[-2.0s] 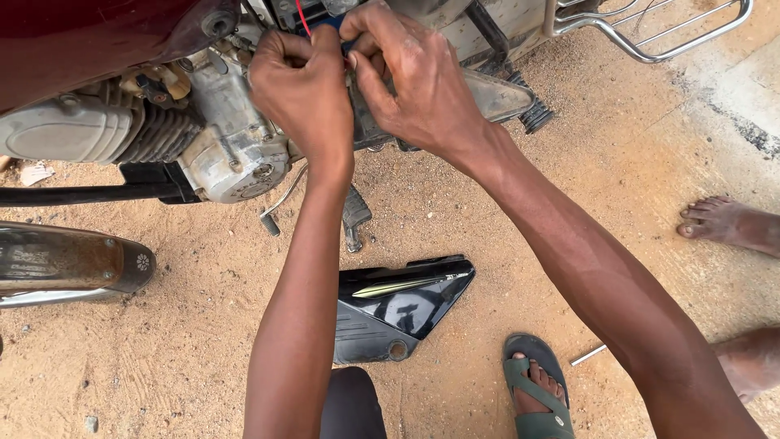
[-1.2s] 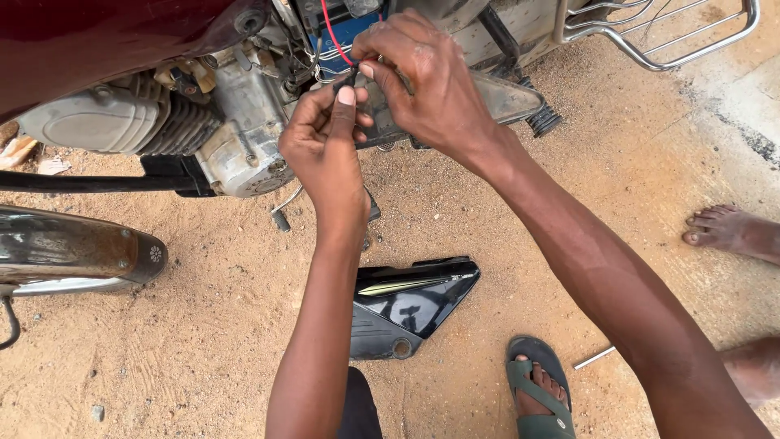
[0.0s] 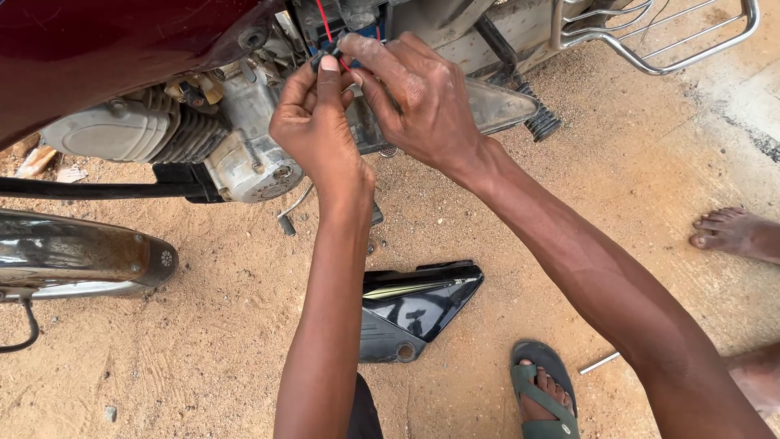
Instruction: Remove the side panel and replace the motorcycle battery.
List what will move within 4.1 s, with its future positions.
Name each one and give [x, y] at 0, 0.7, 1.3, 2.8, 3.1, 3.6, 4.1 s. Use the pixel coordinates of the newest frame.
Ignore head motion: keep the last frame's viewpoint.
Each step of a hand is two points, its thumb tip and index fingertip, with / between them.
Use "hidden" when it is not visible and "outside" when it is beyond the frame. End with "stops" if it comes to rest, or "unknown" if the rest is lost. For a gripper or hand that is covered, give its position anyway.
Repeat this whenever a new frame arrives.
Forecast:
red lead with fuse holder: [330, 45] [331, 44] [335, 52] [331, 50] [336, 52] [340, 51] [309, 63]
left hand: [330, 59]/[336, 59] [334, 56]/[346, 61] [371, 101]/[355, 82] [355, 95]/[347, 83] [350, 90]/[355, 87] [356, 77]/[353, 73] [324, 93]/[318, 83]
right hand: [355, 76]/[346, 41] [350, 63]/[336, 42] [386, 79]/[363, 45] [383, 82]/[362, 62] [383, 81]/[363, 61] [381, 82]/[363, 74] [388, 84]/[387, 77]

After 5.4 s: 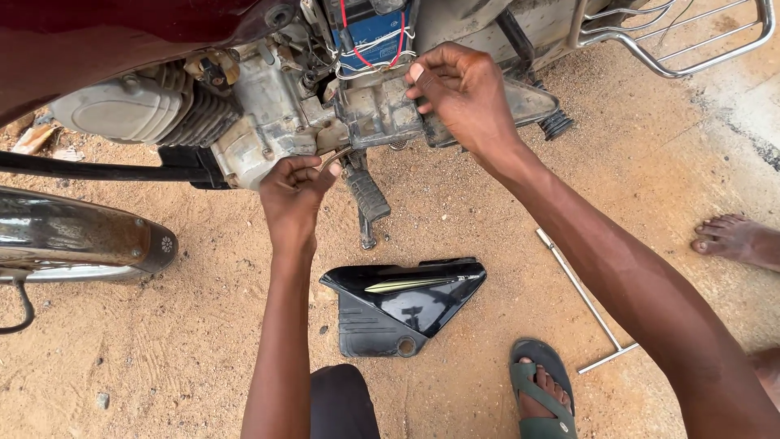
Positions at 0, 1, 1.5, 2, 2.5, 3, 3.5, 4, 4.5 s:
white tie wire: [366, 63] [359, 80] [330, 76] [334, 67] [330, 95] [324, 75] [340, 81] [332, 83] [338, 70]
left hand: [331, 164]/[316, 156] [341, 73]/[334, 78] [327, 86]/[311, 78] [326, 75]/[319, 65] [329, 94]/[329, 92] [314, 82]/[319, 85] [334, 101]/[329, 108] [337, 116]/[324, 114] [346, 93]/[353, 101]
right hand: [412, 73]/[411, 74] [396, 110]/[379, 68] [389, 83]/[365, 71] [340, 131]/[329, 124] [337, 121]/[353, 65] [354, 156]/[342, 142] [327, 175]/[320, 163] [355, 137]/[363, 94] [339, 141]/[338, 135]

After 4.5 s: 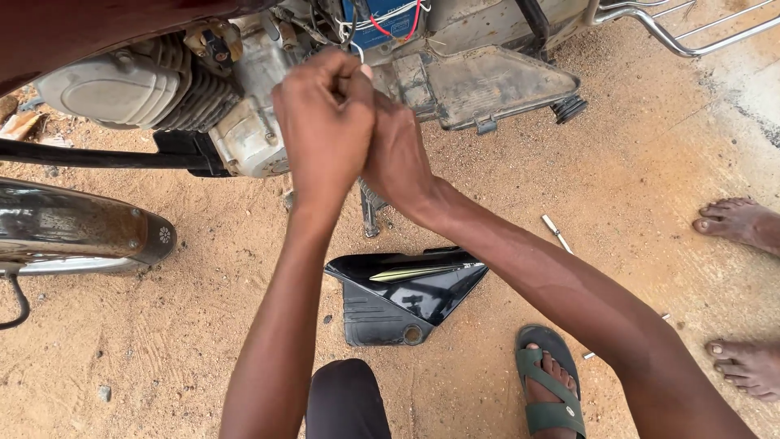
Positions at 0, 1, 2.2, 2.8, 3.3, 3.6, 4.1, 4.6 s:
white tie wire: [355, 49] [419, 93] [409, 14] [359, 25] [344, 32] [412, 60] [432, 61] [431, 83]
left hand: [358, 76]/[365, 84] [339, 77]/[331, 88] [283, 58]/[290, 56] [283, 47]/[287, 30] [276, 42]/[284, 48] [269, 46]/[279, 41] [263, 48]/[279, 38] [266, 58]/[276, 54]
right hand: [348, 128]/[347, 122] [446, 161]/[431, 137] unknown

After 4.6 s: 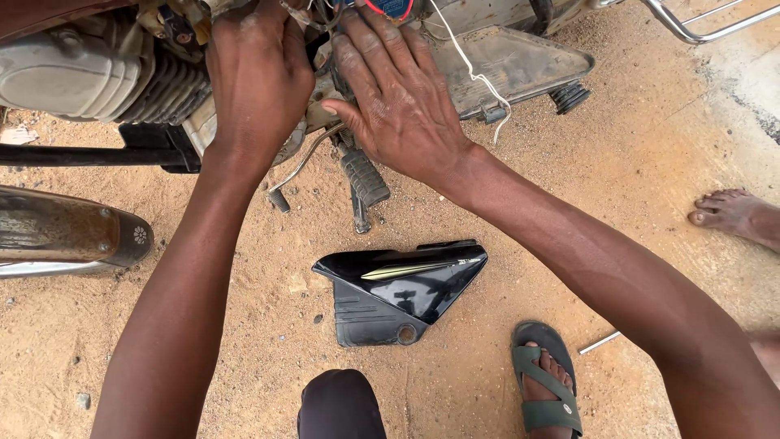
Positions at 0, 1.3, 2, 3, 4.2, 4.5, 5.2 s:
white tie wire: [463, 55] [388, 4] outside [408, 2] [414, 10] [411, 15] [462, 29]
left hand: [282, 22]/[294, 18] [295, 28]/[311, 3] [406, 65]/[410, 25] [369, 37]/[361, 57] [377, 48]/[381, 42] [378, 48]/[380, 46] [412, 29]/outside
right hand: [324, 107]/[337, 38] outside outside outside outside outside outside

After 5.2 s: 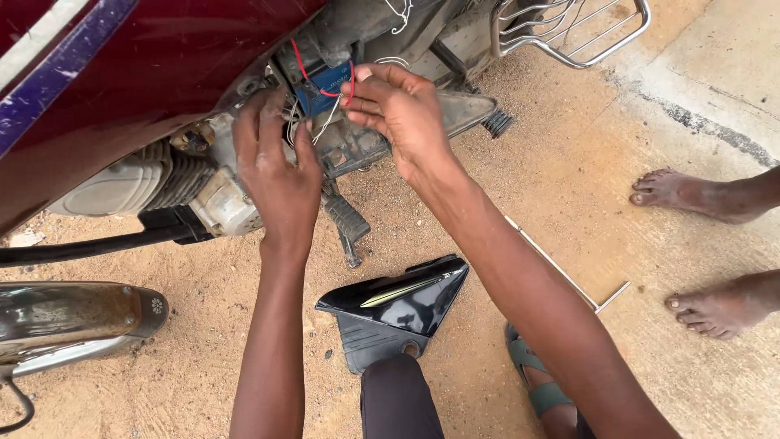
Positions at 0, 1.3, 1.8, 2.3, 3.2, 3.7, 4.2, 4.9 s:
blue motorcycle battery: [324, 83] [324, 83] [324, 83] [310, 83] [319, 84] [318, 98] [424, 132] [764, 102]
white tie wire: [327, 119] [325, 109] [321, 131] [391, 76] stops
left hand: [302, 119]/[285, 91] [299, 101]/[292, 103] [314, 144]/[313, 165] [284, 168]/[290, 146] [322, 95]/[291, 36] [285, 121]/[249, 74] outside [691, 139]/outside
right hand: [359, 77]/[354, 77] [336, 71]/[345, 65] [354, 118]/[361, 87] [292, 122]/[356, 51] [290, 135]/[358, 72] [297, 119]/[363, 66] [408, 175]/[472, 114] [651, 139]/[609, 115]

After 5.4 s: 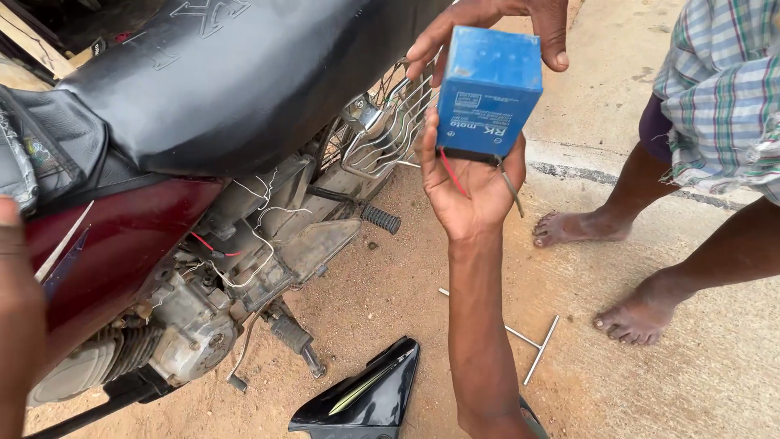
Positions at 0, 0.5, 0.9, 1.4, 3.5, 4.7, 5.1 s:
white tie wire: [268, 250] [268, 250] [263, 261] [262, 252] [241, 257] [216, 288] [209, 286]
right hand: [518, 121]/[466, 88] [520, 95]/[430, 71] [278, 263]/[281, 239] [262, 231]/[265, 234] [178, 321]/[180, 324] [119, 409]/[128, 413] [181, 353]/[188, 340]

